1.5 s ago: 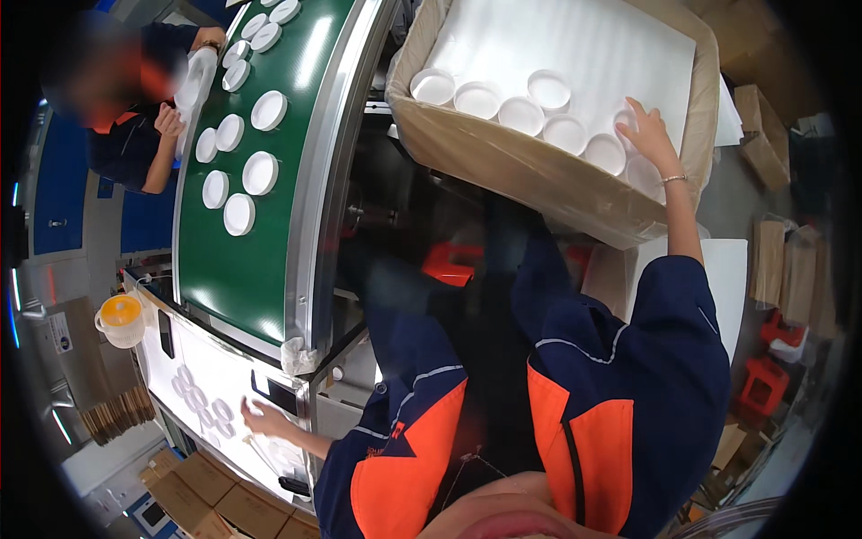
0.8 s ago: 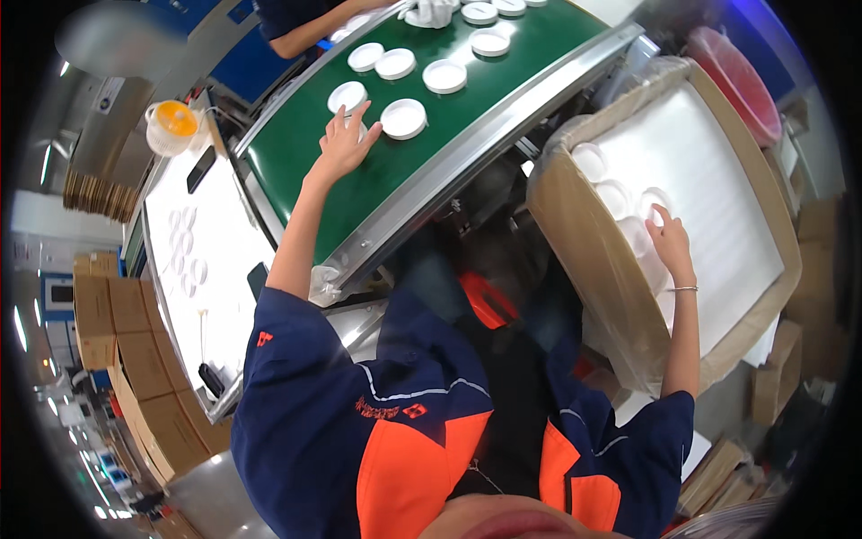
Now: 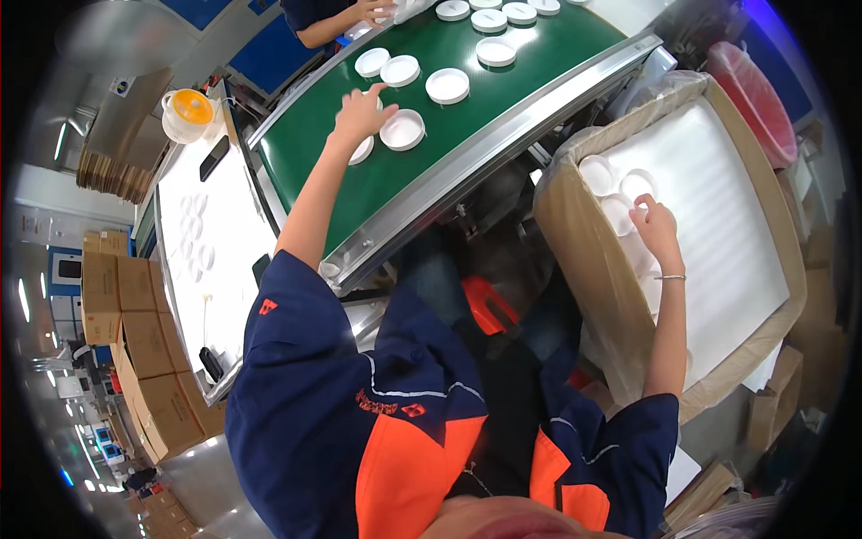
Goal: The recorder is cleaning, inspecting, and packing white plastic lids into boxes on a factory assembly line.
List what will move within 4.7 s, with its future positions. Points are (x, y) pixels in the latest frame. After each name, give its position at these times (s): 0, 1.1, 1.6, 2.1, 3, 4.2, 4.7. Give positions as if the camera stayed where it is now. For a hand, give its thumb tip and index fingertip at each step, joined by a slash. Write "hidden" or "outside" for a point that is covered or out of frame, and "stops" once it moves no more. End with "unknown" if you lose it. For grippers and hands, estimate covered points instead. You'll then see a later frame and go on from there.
white plastic lid: hidden (528, 305) (500, 270) (525, 255) (478, 105) hidden hidden
bunch of four white WIS lids: hidden hidden hidden hidden (348, 159) (345, 220) (355, 220)
bunch of three white WIS lids: hidden hidden hidden hidden hidden (496, 67) (482, 44)
left hand: (388, 110)/(383, 84) (458, 315)/(460, 331) (483, 230)/(466, 216) (431, 199)/(444, 185) (357, 159)/(370, 120) (295, 232)/(323, 192) (317, 233)/(354, 193)
right hand: (634, 210)/(639, 204) (571, 389)/(531, 242) (509, 314)/(517, 212) (530, 283)/(527, 226) (496, 108)/(494, 79) (472, 96)/(469, 78) (497, 76)/(498, 66)

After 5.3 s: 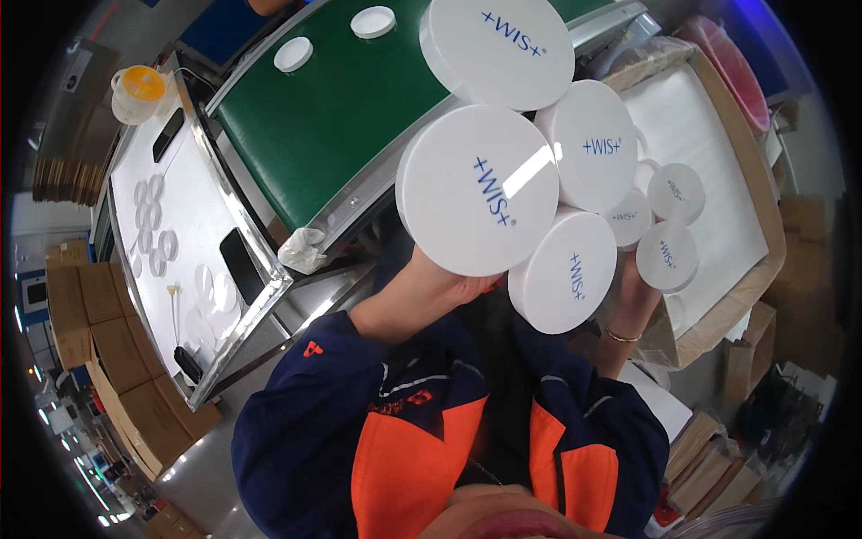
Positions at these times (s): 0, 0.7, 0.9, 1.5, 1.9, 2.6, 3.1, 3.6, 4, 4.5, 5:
bunch of four white WIS lids: (528, 159) (531, 164) (531, 150) (522, 143) (686, 185) (681, 231) hidden hidden hidden hidden hidden
bunch of three white WIS lids: (657, 222) (666, 231) (684, 249) (706, 267) (737, 292) (698, 268) (695, 269) (689, 253) (682, 248) hidden hidden
white plastic lid: hidden hidden hidden hidden hidden hidden hidden hidden hidden (696, 244) (664, 245)
left hand: (448, 159)/(513, 117) (493, 160)/(520, 130) (470, 151)/(509, 128) (490, 144)/(530, 116) (699, 161)/(703, 151) (668, 219)/(691, 224) (628, 171)/(629, 158) (624, 175)/(624, 160) (626, 176)/(626, 160) (626, 177)/(627, 161) (658, 245)/(672, 218)
right hand: (644, 232)/(662, 214) (675, 254)/(673, 225) (696, 280)/(693, 239) (711, 301)/(718, 266) (729, 292)/(738, 287) (699, 280)/(705, 275) (687, 290)/(702, 277) (697, 257)/(710, 241) (692, 250)/(699, 244) (690, 235)/(695, 236) (692, 248)/(686, 237)

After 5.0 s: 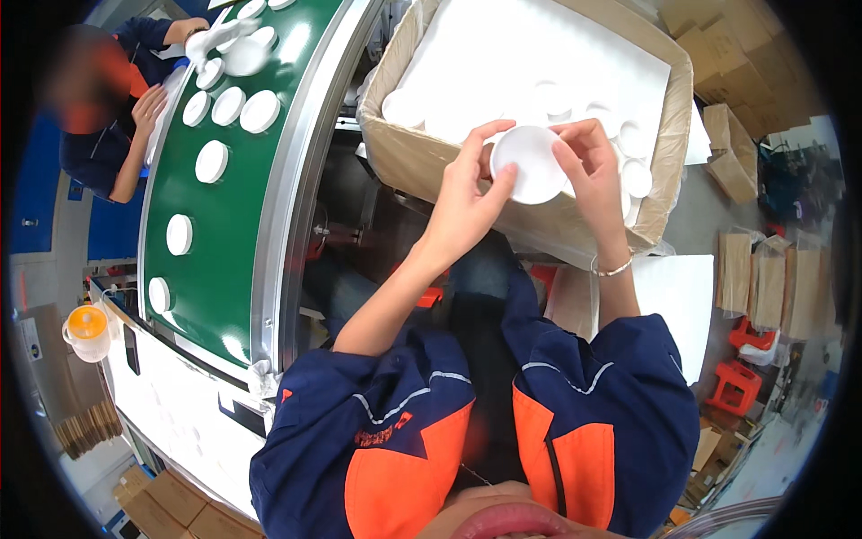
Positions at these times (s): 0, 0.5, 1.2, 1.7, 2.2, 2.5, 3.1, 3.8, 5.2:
white plastic lid: (528, 164) (492, 190) (496, 178) outside hidden hidden hidden hidden hidden
thin white liner disc: (528, 164) (486, 192) (487, 179) (397, 202) (366, 217) (205, 423) hidden hidden hidden
bunch of four white WIS lids: hidden hidden hidden hidden hidden hidden (179, 279) (219, 207) (456, 114)
left hand: (517, 171)/(517, 133) (492, 217)/(470, 143) (494, 199)/(474, 143) (400, 192)/(396, 199) (359, 219)/(351, 199) (208, 415)/(194, 426) (174, 273)/(163, 265) (215, 203)/(209, 174) (379, 119)/(423, 87)
right hand: (559, 143)/(550, 135) (515, 189)/(480, 148) (488, 198)/(487, 140) outside (544, 114)/(549, 88) (564, 115)/(567, 97) (564, 114)/(569, 103) (558, 115)/(565, 107) (570, 116)/(578, 114)

